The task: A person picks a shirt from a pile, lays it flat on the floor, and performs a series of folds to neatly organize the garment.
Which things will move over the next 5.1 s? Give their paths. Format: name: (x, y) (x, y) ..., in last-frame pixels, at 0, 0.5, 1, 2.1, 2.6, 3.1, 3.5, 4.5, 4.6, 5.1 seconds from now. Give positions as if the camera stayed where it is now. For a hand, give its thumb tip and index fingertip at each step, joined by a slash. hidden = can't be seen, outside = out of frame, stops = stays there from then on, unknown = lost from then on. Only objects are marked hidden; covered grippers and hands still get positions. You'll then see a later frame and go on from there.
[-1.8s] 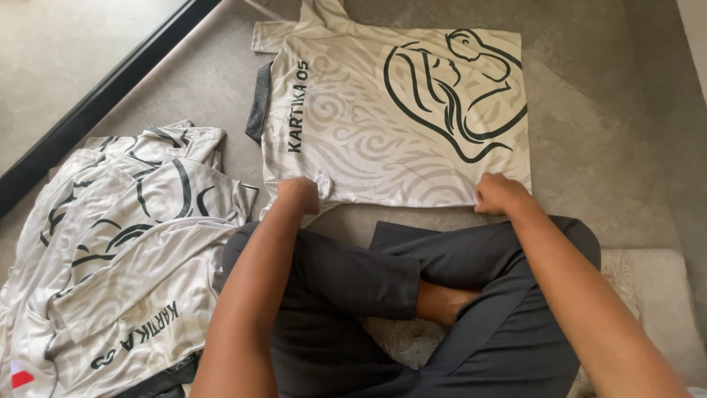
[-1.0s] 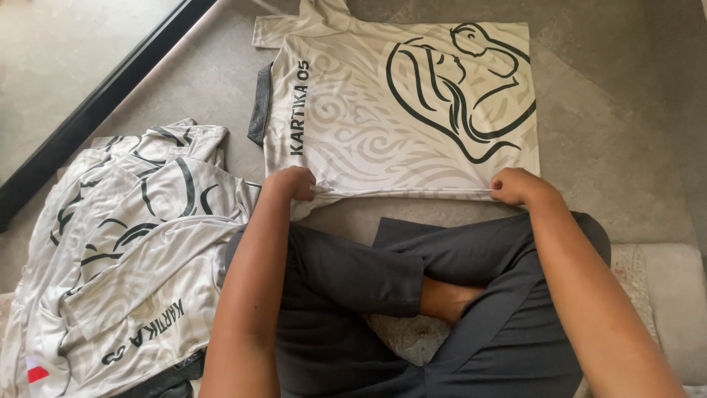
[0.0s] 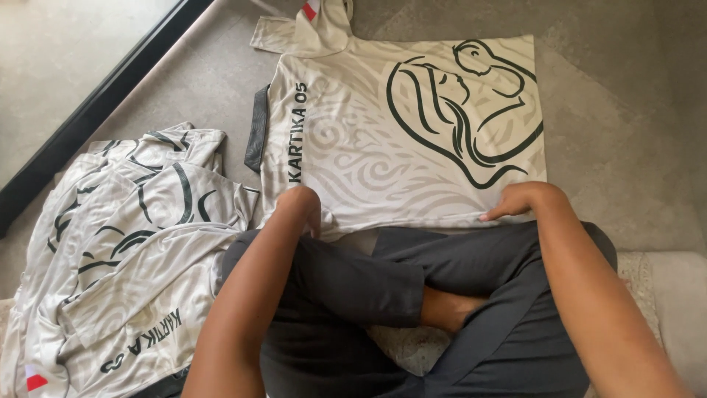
white patterned polo shirt with dark collar: (402, 133) (409, 134) (404, 164) (395, 139) (395, 136) (394, 129) (406, 120) (411, 94) (411, 90) (410, 82)
left hand: (311, 236)/(304, 221) (345, 164)/(332, 132) (345, 205)/(327, 177) (361, 75)/(345, 46) (356, 76)/(341, 54) (349, 53)/(342, 32) (341, 98)/(327, 72) (345, 119)/(335, 93) (348, 114)/(338, 89) (344, 127)/(328, 102)
right hand: (487, 217)/(508, 216) (470, 163)/(480, 158) (475, 201)/(491, 206) (502, 76)/(523, 55) (477, 82)/(493, 64) (479, 68)/(495, 47) (453, 116)/(465, 86) (440, 131)/(452, 106) (440, 125)/(452, 101) (451, 138)/(460, 107)

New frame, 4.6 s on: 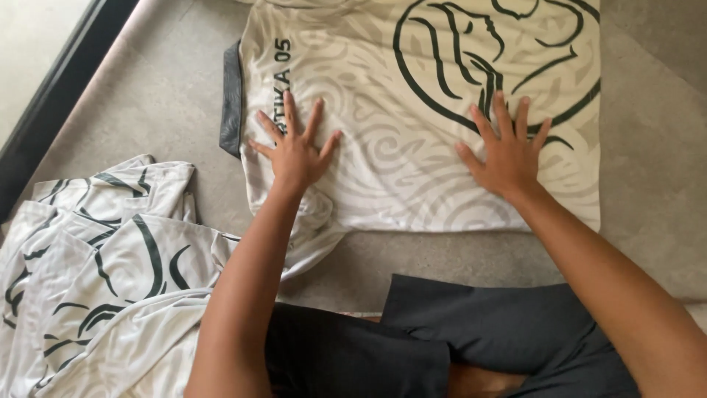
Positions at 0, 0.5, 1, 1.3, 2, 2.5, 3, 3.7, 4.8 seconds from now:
white patterned polo shirt with dark collar: (418, 97) (415, 85) (409, 90) (408, 100) (404, 125) (413, 130) (420, 115) (415, 119) (417, 127)
left hand: (337, 136)/(321, 102) (334, 152)/(310, 121) (299, 257)/(271, 224) (295, 243)/(292, 223) (298, 263)/(282, 230) (279, 248)/(265, 231) (280, 194)/(249, 178) (261, 186)/(250, 187) (277, 196)/(266, 199)
right hand: (459, 144)/(474, 106) (474, 156)/(484, 112) (529, 204)/(528, 182) (536, 201)/(537, 198) (533, 197)/(535, 192) (540, 196)/(547, 195) (553, 167)/(578, 141) (586, 156)/(595, 151) (581, 170)/(588, 171)

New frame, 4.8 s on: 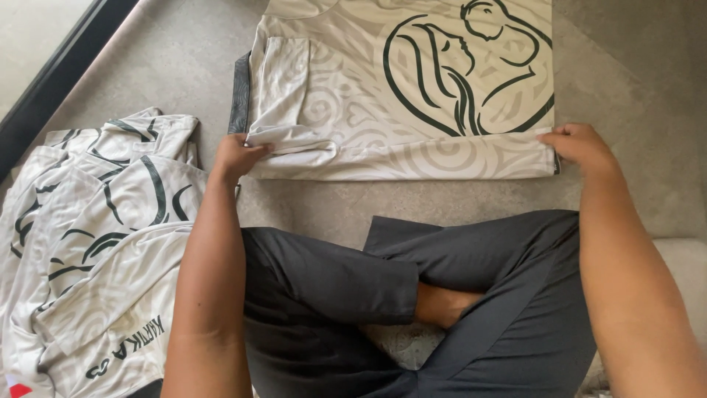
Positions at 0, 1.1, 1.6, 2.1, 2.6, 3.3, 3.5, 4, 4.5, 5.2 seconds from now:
left hand: (270, 150)/(259, 154) (254, 121)/(243, 104) (257, 157)/(243, 154) (256, 172)/(245, 168) (251, 175)/(234, 169) (318, 143)/(320, 122) (322, 144)/(323, 132) (318, 132)/(322, 106) (279, 154)/(255, 149) (255, 172)/(246, 159)
right hand: (543, 140)/(550, 143) (548, 123)/(561, 121) (544, 140)/(560, 136) (545, 163)/(557, 158) (550, 166)/(557, 160) (554, 137)/(552, 118) (550, 136)/(549, 126) (550, 129)/(559, 125) (490, 150)/(495, 152) (489, 150)/(498, 152)

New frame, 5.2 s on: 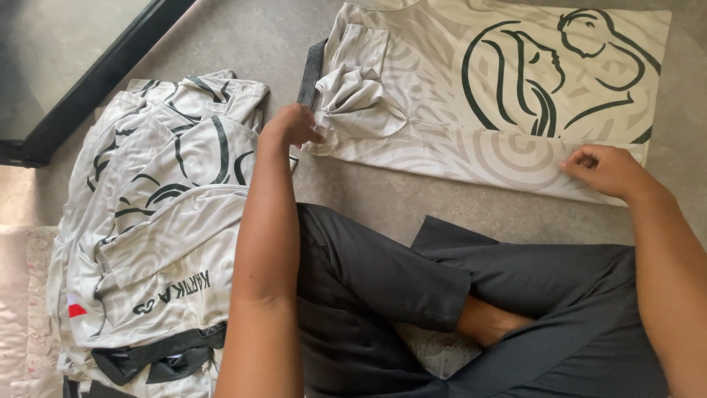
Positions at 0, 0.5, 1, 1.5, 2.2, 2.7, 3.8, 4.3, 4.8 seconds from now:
white patterned polo shirt with dark collar: (477, 102) (475, 100) (475, 97) (467, 98) (463, 92) (472, 95) (464, 92) (479, 97) (470, 108)
left hand: (318, 145)/(311, 131) (317, 136)/(311, 125) (306, 146)/(312, 124) (331, 144)/(325, 140) (346, 138)/(345, 147) (353, 132)/(346, 146) (350, 133)/(342, 147) (318, 136)/(321, 136) (307, 151)/(303, 156)
right hand: (565, 170)/(575, 174) (561, 169)/(571, 173) (559, 166)/(570, 170) (490, 184)/(490, 182) (390, 177)/(379, 148) (587, 189)/(580, 153) (589, 190)/(585, 151) (576, 170)/(571, 154) (528, 180)/(532, 188)

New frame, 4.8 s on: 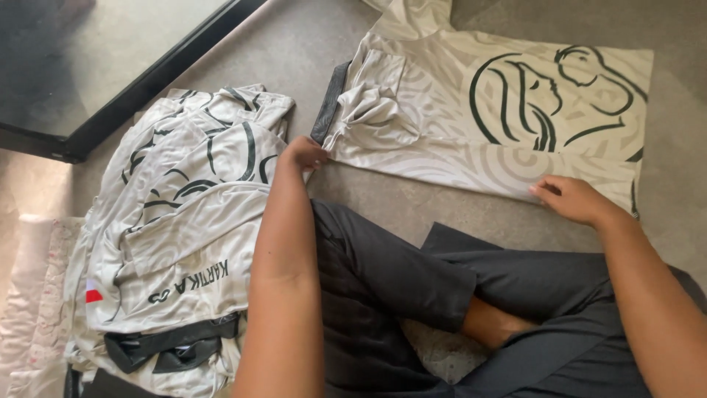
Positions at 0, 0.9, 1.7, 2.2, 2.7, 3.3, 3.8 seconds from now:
left hand: (329, 156)/(324, 160) (322, 154)/(318, 150) (316, 156)/(316, 158) (359, 122)/(358, 103) (387, 133)/(415, 106) (389, 113)/(393, 108) (388, 112)/(395, 90)
right hand: (536, 191)/(540, 200) (545, 190)/(547, 209) (541, 192)/(553, 210) (559, 192)/(562, 213) (623, 179)/(627, 166) (624, 180)/(632, 179) (637, 171)/(643, 155)

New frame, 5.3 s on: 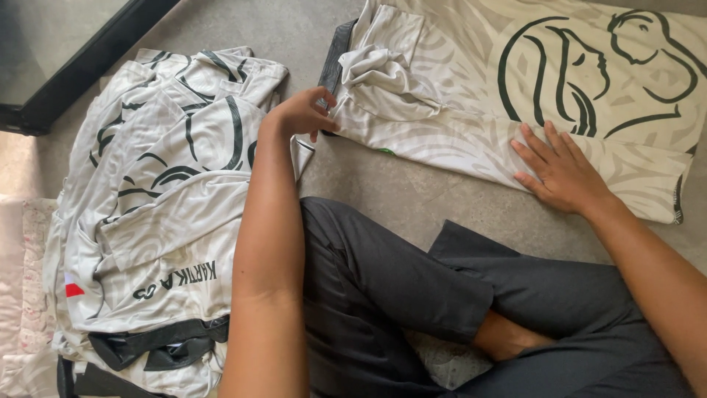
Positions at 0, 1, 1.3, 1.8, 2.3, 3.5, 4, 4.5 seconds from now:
white patterned polo shirt with dark collar: (513, 99) (510, 98) (505, 98) (519, 91) (523, 85) (536, 88) stops
left hand: (331, 131)/(334, 108) (359, 128)/(346, 142) (411, 136)/(416, 116) (444, 166)/(460, 116) (448, 163)/(466, 117) (466, 165)/(479, 115) (467, 168)/(486, 118) (466, 169)/(486, 120)
right hand: (518, 175)/(516, 140) (516, 175)/(513, 141) (513, 172)/(509, 140) (483, 178)/(474, 143) (642, 207)/(637, 164) (660, 202)/(658, 159) (495, 180)/(485, 146) (650, 205)/(652, 161)

